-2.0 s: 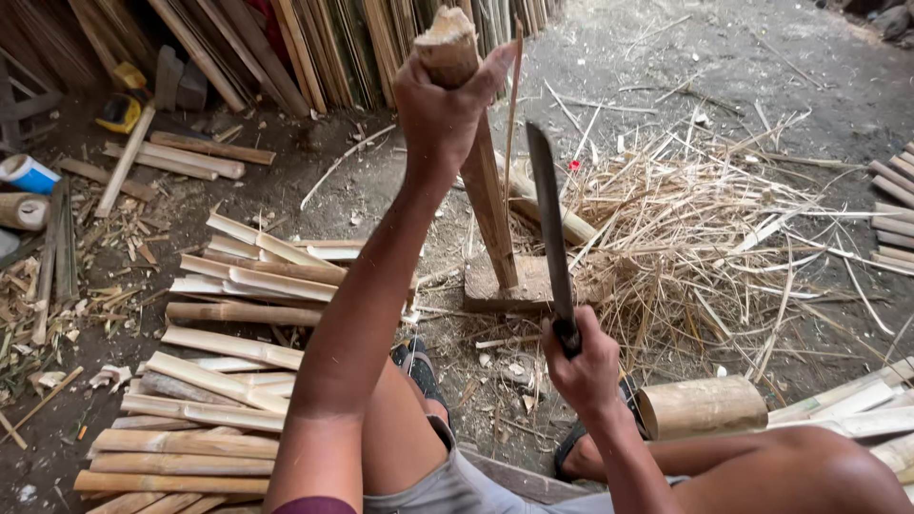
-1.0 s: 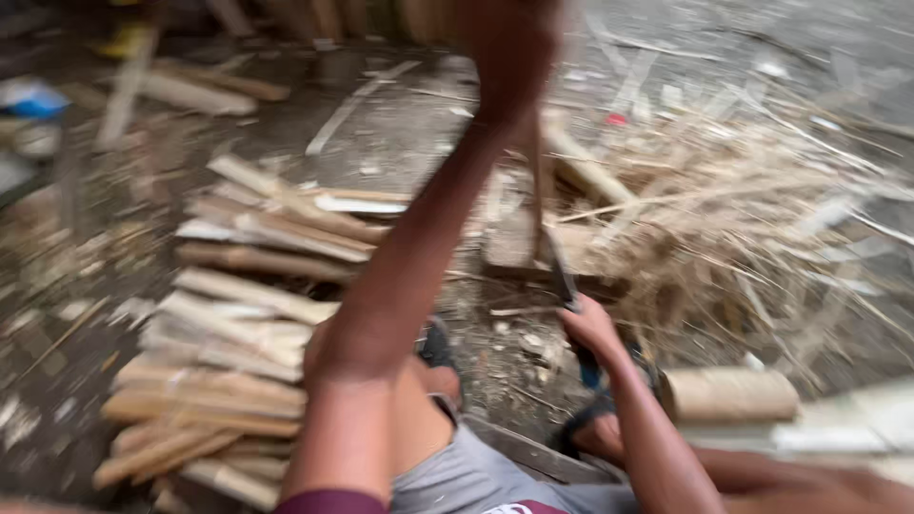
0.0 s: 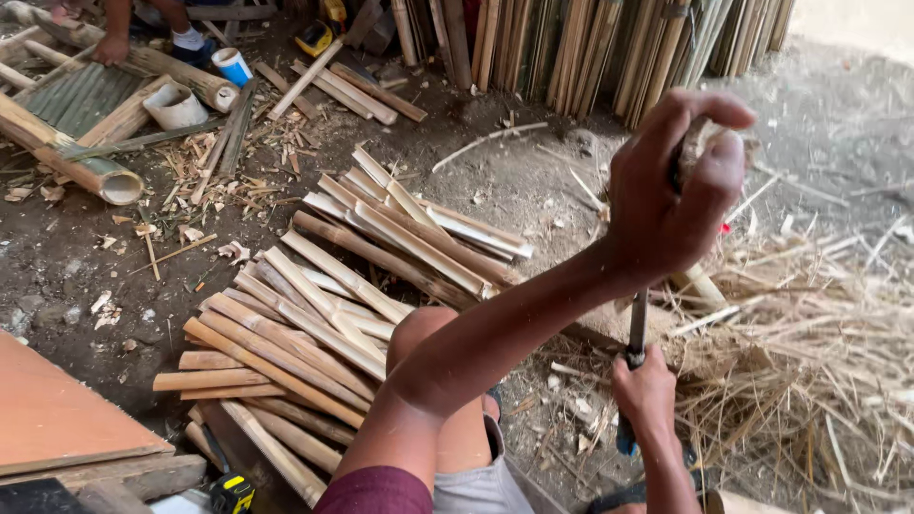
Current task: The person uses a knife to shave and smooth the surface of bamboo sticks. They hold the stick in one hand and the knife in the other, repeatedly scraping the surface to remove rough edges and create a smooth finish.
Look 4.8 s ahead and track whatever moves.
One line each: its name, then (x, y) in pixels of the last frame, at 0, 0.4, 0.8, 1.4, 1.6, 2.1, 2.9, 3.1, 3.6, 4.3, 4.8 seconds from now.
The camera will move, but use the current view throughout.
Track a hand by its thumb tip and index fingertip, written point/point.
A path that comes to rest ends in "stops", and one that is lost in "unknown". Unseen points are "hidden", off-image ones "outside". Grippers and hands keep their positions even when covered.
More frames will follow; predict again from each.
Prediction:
long dark machete knife: (638, 321) (645, 320) (639, 318) (650, 304) (645, 316) (633, 273) (665, 256) (670, 242) (647, 236) (640, 293) (627, 293)
split bamboo strip: (691, 150) (688, 127) (677, 120) (675, 126) (641, 276) (668, 168) (691, 241) (688, 227) (693, 170) (647, 200) (685, 215)
left hand: (715, 136)/(728, 124) (726, 117)/(737, 110) (711, 89)/(724, 97) (684, 117)/(699, 126) (669, 120)/(686, 128) (664, 92)/(685, 95) (660, 171)/(665, 166) (659, 176)/(661, 165) (670, 156)/(674, 143) (634, 118)/(640, 115) (658, 114)/(669, 106)
right hand: (621, 365)/(631, 359) (629, 371)/(644, 366) (627, 353)/(640, 341) (628, 355)/(642, 338) (631, 372)/(644, 353) (624, 355)/(637, 342) (644, 356)/(660, 351) (649, 359)/(668, 358) (639, 350)/(657, 349) (633, 344)/(647, 330) (626, 352)/(639, 339)

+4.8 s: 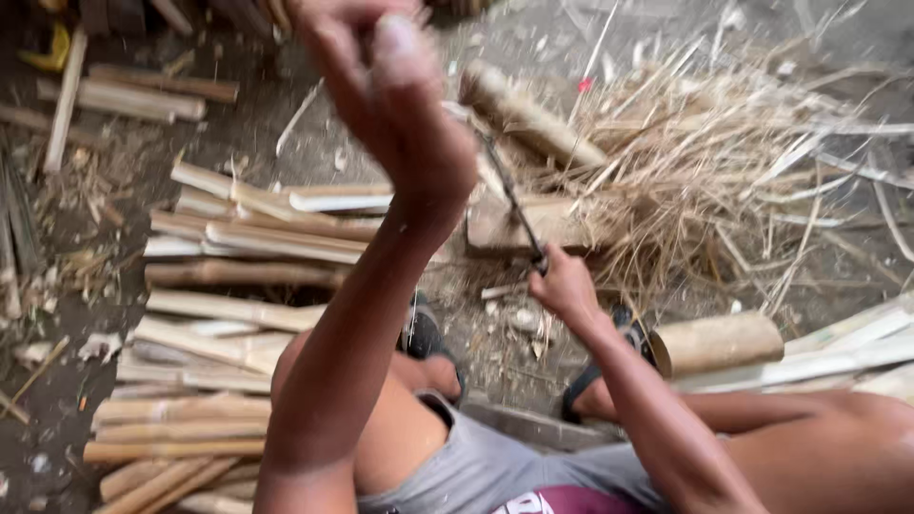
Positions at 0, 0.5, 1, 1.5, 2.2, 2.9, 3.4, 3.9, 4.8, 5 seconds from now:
long dark machete knife: (514, 207) (547, 231) (492, 150) (496, 169) (523, 186) (548, 218) (525, 188) (484, 189) (528, 224) (547, 224)
split bamboo strip: (478, 154) (429, 150) (500, 176) (462, 173) (434, 146) (396, 109) (459, 155) (441, 155) (405, 138) (411, 149)
left hand: (383, 47)/(392, 29) (335, 45)/(361, 30) (426, 149)/(448, 148) (396, 135)/(410, 118) (328, 88)/(358, 88) (201, 50)/(309, 28) (379, 106)/(423, 104) (311, 93)/(371, 96) (238, 67)/(297, 59) (254, 71)/(326, 72)
right hand: (536, 264)/(543, 246) (551, 268)/(554, 268) (530, 277)/(543, 261) (526, 273)/(528, 256) (529, 262)/(535, 239) (554, 271)/(563, 264) (548, 293)/(550, 269) (534, 296)/(543, 289) (548, 270)/(556, 252) (554, 271)/(563, 255)

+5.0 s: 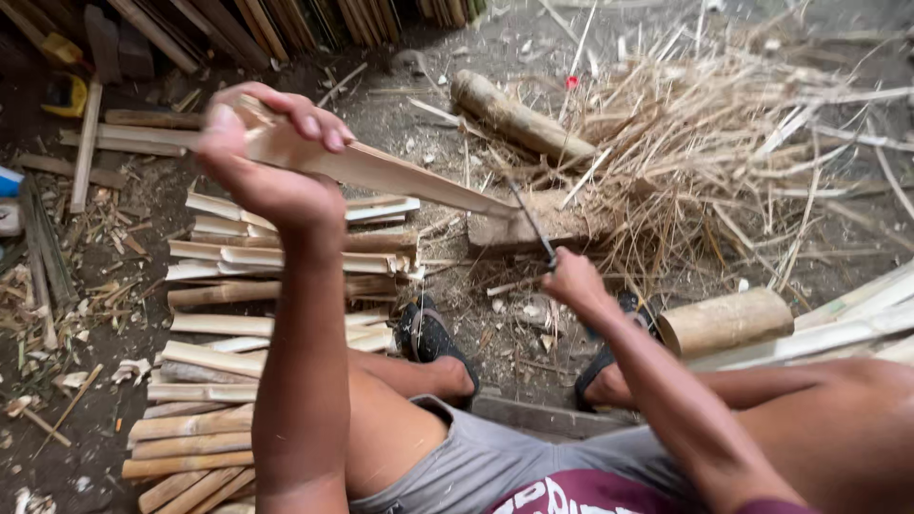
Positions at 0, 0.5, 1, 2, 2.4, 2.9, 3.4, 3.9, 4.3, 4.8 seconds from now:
long dark machete knife: (534, 224) (519, 205) (539, 228) (498, 186) (531, 244) (515, 204) (476, 164) (504, 187) (523, 209) (528, 211)
split bamboo strip: (374, 168) (368, 164) (366, 156) (400, 126) (404, 138) (410, 123) (413, 130) (390, 107) (377, 101) (379, 112)
left hand: (211, 110)/(283, 103) (198, 114)/(273, 107) (233, 77)/(258, 55) (373, 64)/(325, 36) (372, 62)/(310, 11) (387, 74)/(365, 60) (393, 65)/(362, 55) (359, 32)/(337, 48) (330, 28)/(312, 44) (310, 33)/(301, 56)
right hand: (545, 270)/(554, 254) (532, 270)/(534, 257) (553, 269)/(565, 260) (530, 262)/(533, 250) (551, 278)/(553, 263) (545, 273)/(546, 258) (512, 265)/(518, 262) (531, 269)/(534, 253) (537, 266)/(548, 252) (540, 267)/(550, 256)

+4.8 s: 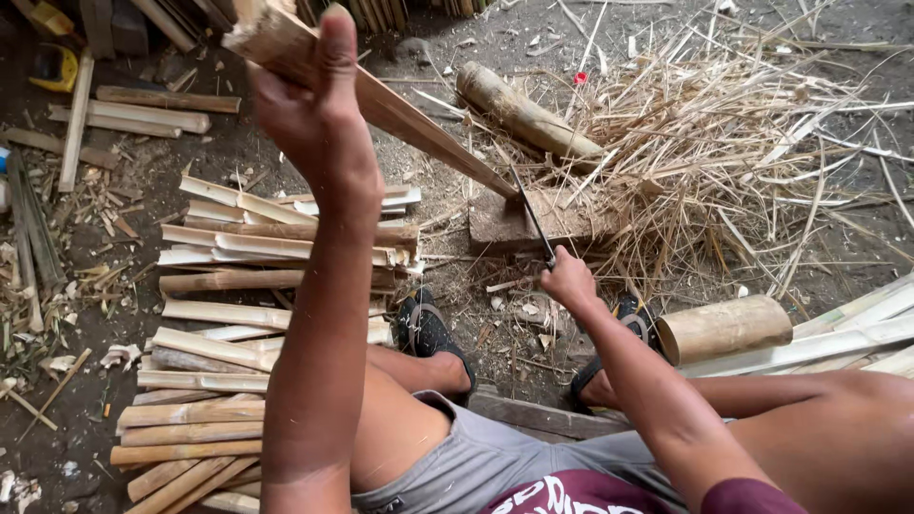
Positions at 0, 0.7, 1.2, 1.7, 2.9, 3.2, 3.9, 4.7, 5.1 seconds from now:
long dark machete knife: (533, 217) (614, 222) (564, 245) (506, 194) (537, 191) (584, 114) (532, 211) (532, 193) (546, 211)
split bamboo strip: (397, 114) (469, 153) (431, 145) (416, 156) (417, 113) (459, 96) (431, 164) (396, 147) (412, 155)
left hand: (334, 35)/(322, 56) (469, 133)/(481, 137) (418, 114)/(421, 107) (333, 109)/(378, 138) (343, 54)/(393, 85) (397, 47)/(432, 63) (308, 94)/(357, 152) (239, 76)/(297, 132) (267, 69)/(319, 128)
right hand: (543, 273)/(553, 263) (599, 281)/(612, 277) (573, 288)/(576, 276) (529, 279)/(536, 268) (544, 260)/(551, 245) (564, 219)/(572, 215) (547, 282)/(553, 267) (538, 259)/(547, 246) (547, 275)/(555, 263)

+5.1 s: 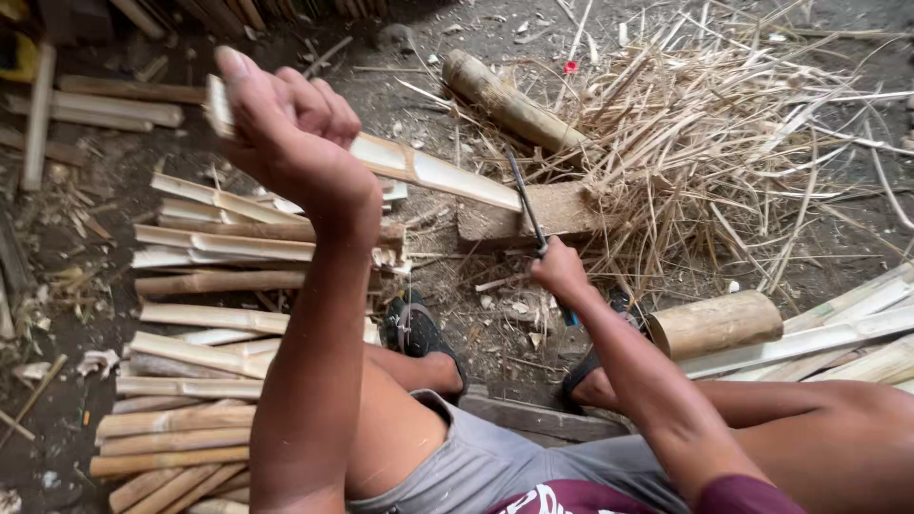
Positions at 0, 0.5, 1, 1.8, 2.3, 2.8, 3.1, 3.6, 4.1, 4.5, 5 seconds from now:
long dark machete knife: (527, 203) (525, 214) (528, 223) (527, 236) (509, 211) (544, 223) (414, 190) (534, 216) (467, 173) (496, 185) (479, 156)
split bamboo strip: (383, 157) (384, 173) (360, 183) (386, 216) (359, 185) (355, 193) (354, 177) (342, 165) (408, 151) (380, 131) (397, 130)
left hand: (212, 67)/(278, 130) (233, 116)/(318, 131) (217, 73)/(279, 149) (325, 150)/(344, 196) (235, 107)/(259, 143) (204, 103)/(237, 148) (204, 92)/(265, 151) (186, 95)/(238, 152) (367, 135)/(363, 133) (323, 92)/(325, 112) (337, 85)/(350, 101)
right hand: (529, 268)/(537, 255) (541, 285)/(546, 277) (538, 272)/(548, 261) (548, 302)/(559, 283) (531, 266)/(539, 261) (556, 264)/(564, 252) (497, 280)/(502, 268) (546, 277)/(555, 263) (527, 288)/(532, 277) (537, 264)/(538, 247) (527, 272)/(528, 257)

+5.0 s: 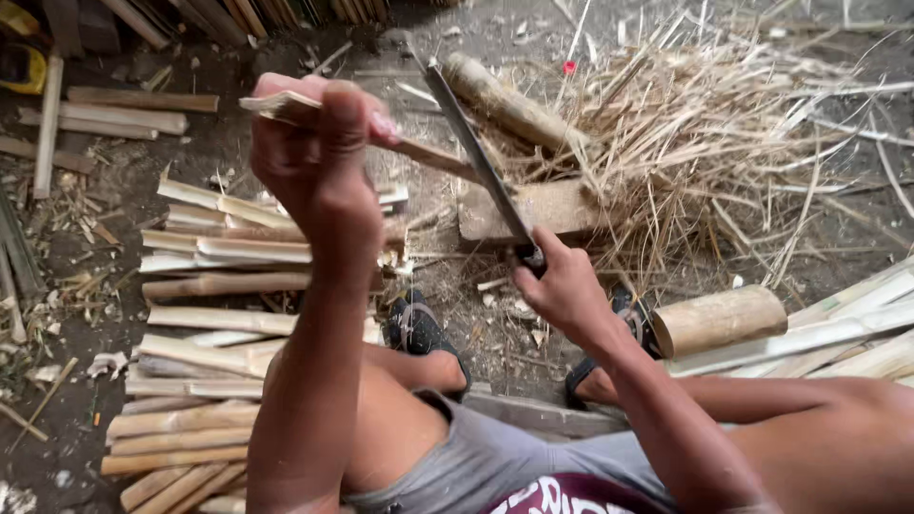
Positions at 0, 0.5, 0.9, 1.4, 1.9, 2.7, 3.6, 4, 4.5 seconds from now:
long dark machete knife: (481, 164) (528, 203) (516, 178) (286, 279) (240, 348) (273, 238) (508, 151) (509, 258) (457, 203)
split bamboo strip: (393, 143) (374, 131) (380, 108) (110, 336) (185, 408) stops
split bamboo strip with brown skin: (254, 283) (254, 283) (254, 283) (254, 283) (254, 283) (37, 357) (353, 165) (405, 224) (416, 216)
left hand: (331, 103)/(345, 117) (288, 73)/(305, 102) (437, 127)/(428, 134) (193, 329)/(192, 336) (279, 386)/(235, 417) (306, 298)/(301, 288) (337, 97)/(340, 100) (285, 131)/(336, 153) (309, 182)/(353, 195)
right hand: (531, 279)/(532, 263) (550, 274)/(557, 261) (529, 250)/(536, 241) (359, 324)/(356, 307) (300, 370)/(308, 355) (325, 296)/(330, 290) (520, 287)/(535, 283) (531, 302)/(543, 287) (486, 307)/(501, 299)

